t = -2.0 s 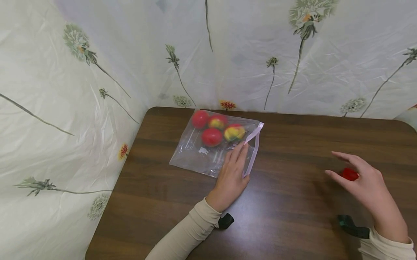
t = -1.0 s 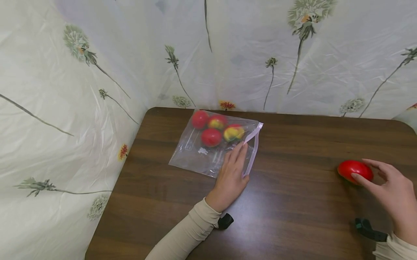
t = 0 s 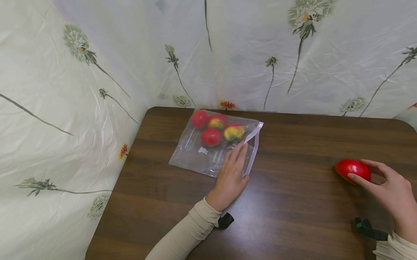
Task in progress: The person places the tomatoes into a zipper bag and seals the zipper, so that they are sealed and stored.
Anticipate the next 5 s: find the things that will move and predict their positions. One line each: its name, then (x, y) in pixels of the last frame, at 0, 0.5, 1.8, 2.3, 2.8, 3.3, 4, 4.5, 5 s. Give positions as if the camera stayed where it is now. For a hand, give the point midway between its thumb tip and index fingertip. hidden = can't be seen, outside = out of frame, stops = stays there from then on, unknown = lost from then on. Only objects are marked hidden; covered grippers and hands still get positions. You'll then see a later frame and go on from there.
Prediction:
red tomato: (353, 171) (342, 169) (301, 163) (283, 159) (264, 155) (253, 153) (247, 152) (241, 151) (233, 149)
right hand: (359, 166) (347, 165) (308, 161) (290, 156) (271, 152) (260, 151) (254, 151) (254, 151) (249, 149)

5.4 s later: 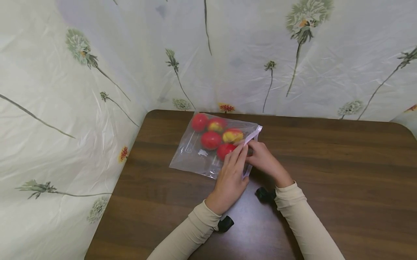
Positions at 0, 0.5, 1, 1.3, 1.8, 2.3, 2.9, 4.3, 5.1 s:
clear zipper bag with pink seal: (215, 147) (215, 147) (215, 147) (215, 147) (215, 147) (215, 147) (215, 149) (221, 155) (224, 157)
left hand: (253, 160) (254, 160) (255, 160) (255, 160) (258, 160) (258, 159) (256, 157) (258, 127) (271, 125)
right hand: (246, 149) (243, 147) (240, 146) (241, 147) (250, 156) (258, 163) (256, 185) (266, 195) (268, 196)

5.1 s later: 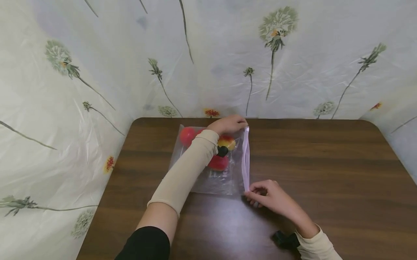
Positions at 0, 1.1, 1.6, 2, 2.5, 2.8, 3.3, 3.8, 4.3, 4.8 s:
red tomato: (218, 162) (225, 168) (238, 173) (245, 174) (249, 174) (250, 175) stops
clear zipper bag with pink seal: (210, 160) (221, 167) (226, 169) (229, 169) (231, 169) stops
left hand: (254, 127) (214, 114) (200, 120) (196, 126) (196, 129) (197, 129) (200, 129) (202, 129) stops
right hand: (253, 195) (274, 151) (279, 137) (280, 131) (281, 130) (281, 130) (282, 133) (281, 131) (286, 128) (269, 126)

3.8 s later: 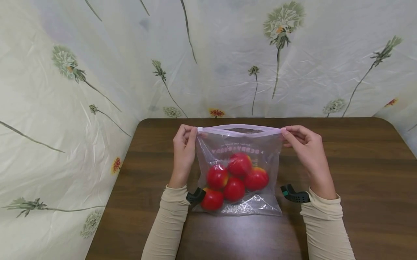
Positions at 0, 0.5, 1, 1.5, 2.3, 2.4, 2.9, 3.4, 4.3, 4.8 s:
red tomato: (257, 179) (255, 179) (255, 180) (254, 180) (255, 182) (255, 182) (257, 184) (258, 185) (260, 187) (260, 189)
clear zipper bag with pink seal: (238, 171) (239, 172) (237, 172) (236, 173) (238, 175) (238, 175) (240, 176) (241, 178) (243, 180) (243, 181)
left hand: (206, 130) (207, 130) (209, 130) (209, 130) (211, 131) (212, 131) (213, 132) (214, 133) stops
right hand: (287, 131) (293, 128) (275, 126) (251, 123) (223, 124) (220, 124) (215, 129) (217, 132) (219, 134) (223, 135)

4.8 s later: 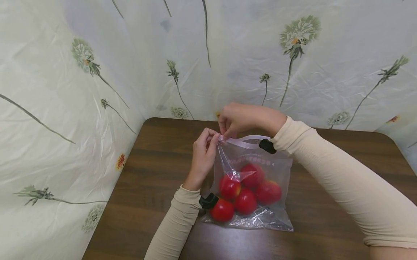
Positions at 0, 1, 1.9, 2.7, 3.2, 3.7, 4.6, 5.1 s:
clear zipper bag with pink seal: (251, 184) (251, 184) (250, 183) (249, 182) (247, 182) (247, 181) (247, 185) (248, 192)
left hand: (227, 136) (222, 133) (220, 133) (217, 132) (216, 132) (215, 132) (215, 135) (218, 142)
right hand: (233, 137) (248, 139) (265, 140) (278, 142) (285, 143) (294, 145) (292, 148) (286, 152)

